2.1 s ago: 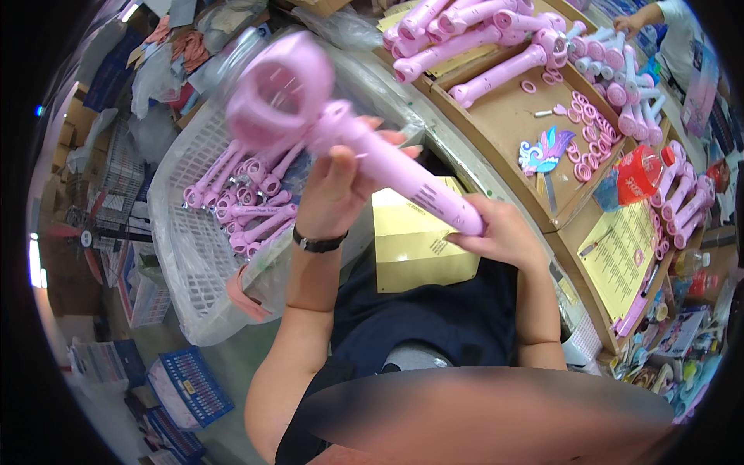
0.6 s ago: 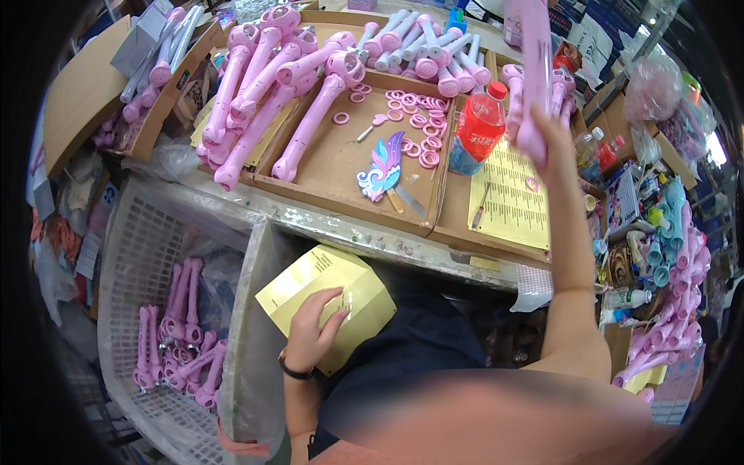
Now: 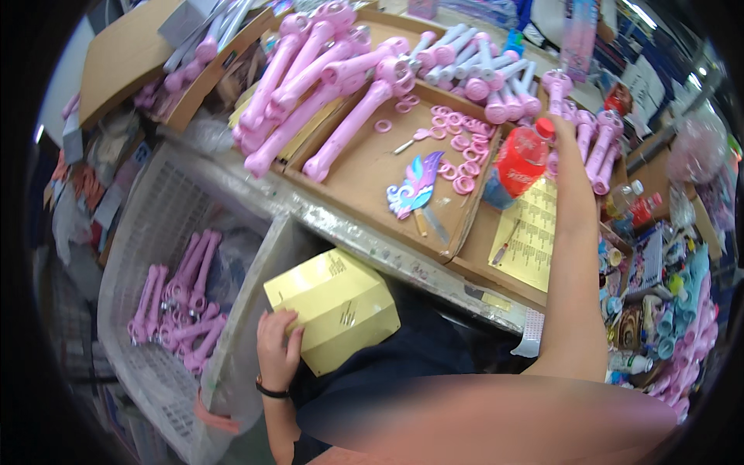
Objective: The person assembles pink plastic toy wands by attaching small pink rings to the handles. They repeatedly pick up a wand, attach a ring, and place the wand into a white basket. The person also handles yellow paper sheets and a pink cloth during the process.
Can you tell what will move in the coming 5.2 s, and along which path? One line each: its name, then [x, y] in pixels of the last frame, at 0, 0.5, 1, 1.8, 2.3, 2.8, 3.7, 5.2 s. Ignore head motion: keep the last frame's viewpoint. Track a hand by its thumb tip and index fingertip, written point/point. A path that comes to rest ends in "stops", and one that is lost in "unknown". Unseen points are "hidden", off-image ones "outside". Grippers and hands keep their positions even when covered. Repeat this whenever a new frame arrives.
pink toy wand: [365, 60] [365, 60] [365, 60] [365, 60] [373, 57] [363, 74] [273, 306] [279, 303]
yellow sticker sheet: [332, 309] [321, 310] [314, 320] [310, 320] [310, 336] stops
left hand: [297, 330]/[292, 317] [277, 297]/[273, 288] [281, 283]/[284, 278] [276, 281]/[282, 275] [255, 315]/[251, 305] [256, 294]/[259, 286] [273, 329]/[249, 284] unknown
right hand: [545, 113]/[548, 117] [527, 210]/[529, 195] [334, 265]/[323, 248] [375, 178]/[390, 138] [344, 56]/[389, 65] [423, 186]/[454, 120] [364, 275]/[364, 275] [362, 276]/[366, 274]

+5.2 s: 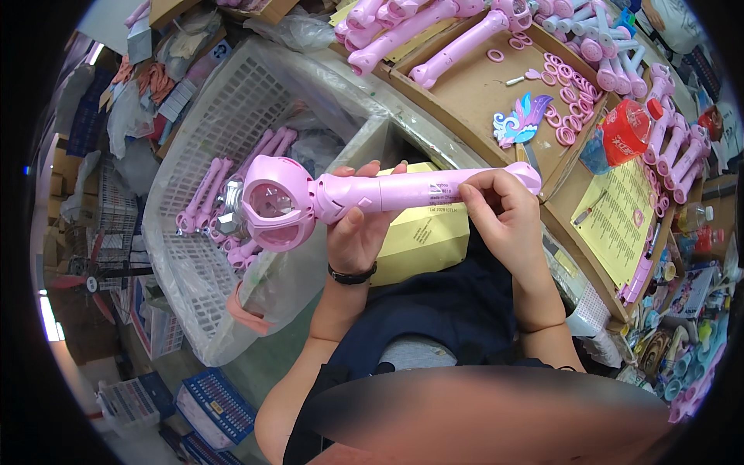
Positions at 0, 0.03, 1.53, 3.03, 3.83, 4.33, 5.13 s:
pink toy wand: [377, 194] [378, 194] [361, 131] [688, 149] [685, 184] [685, 184] hidden
yellow sticker sheet: [418, 236] [418, 236] [418, 236] [404, 223] [402, 229] [398, 236] [387, 254]
clear printed label: [442, 193] [442, 193] [403, 190] hidden hidden hidden hidden
right hand: [465, 189]/[468, 189] [464, 189]/[468, 189] [402, 258]/[398, 225] [676, 148]/[685, 142] [494, 207]/[472, 201] [468, 210]/[466, 173] [480, 224]/[477, 209]

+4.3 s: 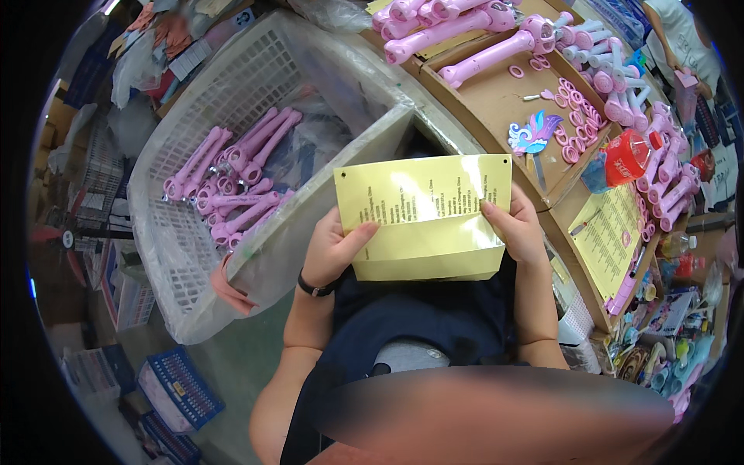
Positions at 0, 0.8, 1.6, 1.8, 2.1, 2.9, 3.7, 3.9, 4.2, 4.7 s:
yellow sticker sheet: [424, 217] [424, 227] [406, 240] [402, 246] [408, 241] [403, 244] [398, 232] [409, 226] [415, 220] [426, 210]
clear printed label: hidden hidden hidden hidden hidden hidden [483, 188] [525, 162] hidden hidden
left hand: [372, 227]/[371, 194] [356, 203]/[343, 164] [359, 191]/[344, 191] [403, 196]/[397, 192] [415, 182]/[405, 190] [413, 182]/[402, 190] [418, 173]/[405, 181] [425, 164]/[416, 172] [436, 158]/[423, 161] [427, 224]/[425, 200]
right hand: [484, 204]/[484, 171] [500, 216]/[501, 201] [453, 184]/[450, 181] [437, 190]/[436, 183] [432, 184]/[432, 171] [440, 197]/[432, 178] [525, 196]/[500, 183] [550, 168]/[536, 148] [529, 98]/[545, 78] outside/[498, 9]

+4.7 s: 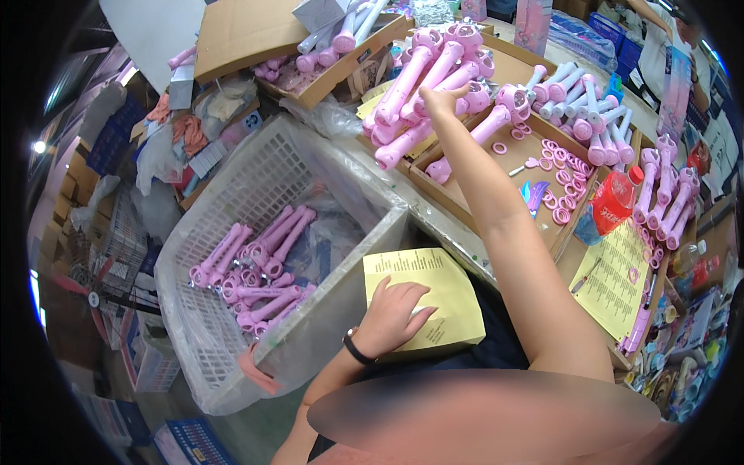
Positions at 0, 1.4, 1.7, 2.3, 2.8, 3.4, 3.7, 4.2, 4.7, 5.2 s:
pink toy wand: [445, 86] [404, 259] [414, 265] [419, 265] [418, 266] [407, 272] [370, 232] [392, 212] [433, 210] [671, 156]
clear printed label: hidden [545, 263] [469, 255] [464, 254] [462, 254] [451, 256] [426, 263] [414, 265] [446, 267] hidden
left hand: [429, 312]/[425, 291] [384, 267]/[380, 238] [388, 278]/[385, 250] [384, 281]/[392, 254] [382, 282]/[391, 254] [376, 304]/[360, 262] [333, 228]/[351, 199] [385, 236]/[393, 200] [448, 277]/[457, 259] [422, 325]/[426, 308]
right hand: [420, 89]/[473, 89] [548, 245]/[559, 229] [494, 255]/[495, 253] [487, 253]/[486, 251] [484, 254]/[485, 251] [500, 238]/[537, 225] [449, 297]/[451, 265] [408, 316]/[414, 290] [436, 329]/[436, 314] [658, 172]/[655, 176]

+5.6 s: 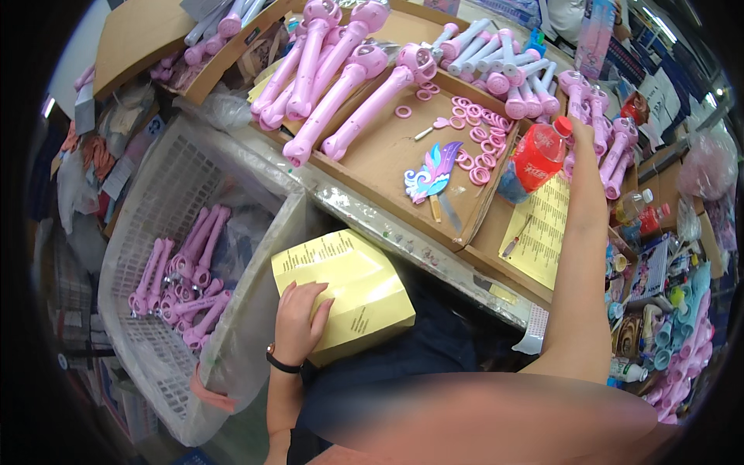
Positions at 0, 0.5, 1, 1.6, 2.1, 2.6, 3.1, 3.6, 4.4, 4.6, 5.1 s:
pink toy wand: [578, 107] [552, 115] [552, 115] hidden hidden hidden hidden hidden hidden hidden hidden
pink toy wand: [378, 102] [378, 102] [378, 102] [378, 102] [378, 102] [378, 102] [378, 102] [378, 102] [336, 149] [290, 253] [291, 254]
clear printed label: hidden hidden hidden hidden [335, 248] [331, 235] [326, 219] hidden hidden hidden [356, 233]
left hand: [327, 302]/[322, 286] [286, 269]/[283, 257] [292, 257]/[297, 250] [288, 252]/[298, 249] [289, 252]/[299, 249] [290, 251]/[298, 248] [303, 256]/[293, 240] [291, 262]/[295, 263] [286, 262]/[282, 224] [280, 268]/[276, 216] [276, 268]/[254, 234]
right hand: [567, 115]/[574, 125] [517, 211]/[513, 199] [330, 249]/[321, 234] [329, 252]/[323, 237] [338, 259]/[334, 251] [414, 209]/[385, 218] [374, 204]/[354, 201] [394, 169]/[399, 156] [394, 211]/[411, 136] [393, 254]/[358, 227] [375, 222]/[381, 219]

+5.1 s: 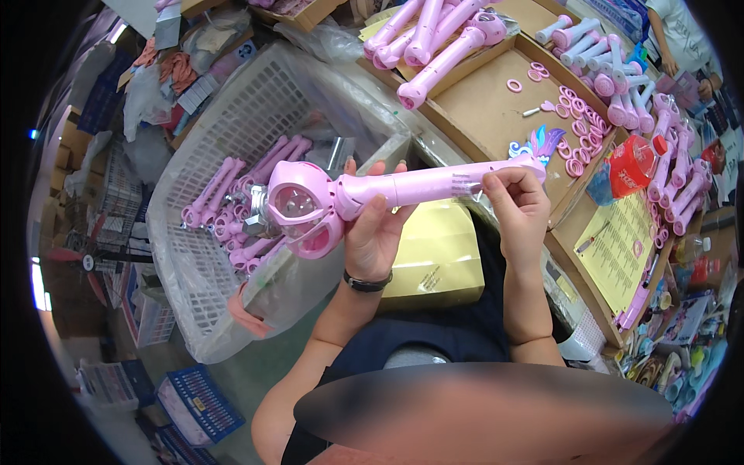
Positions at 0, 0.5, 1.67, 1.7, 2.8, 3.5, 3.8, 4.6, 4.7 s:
pink toy wand: [395, 189] hidden [384, 193] [386, 194] [386, 218] [706, 168] [695, 172] [688, 162] [688, 162]
clear printed label: [466, 185] [455, 187] [444, 191] [447, 192] [452, 243] hidden hidden hidden hidden
right hand: [489, 178]/[493, 177] [473, 182]/[479, 180] [492, 189]/[505, 174] [478, 198]/[489, 182] [477, 272]/[476, 248] [690, 174]/[690, 184] [680, 186]/[685, 200] [476, 129]/[477, 123] [460, 63]/[471, 48]

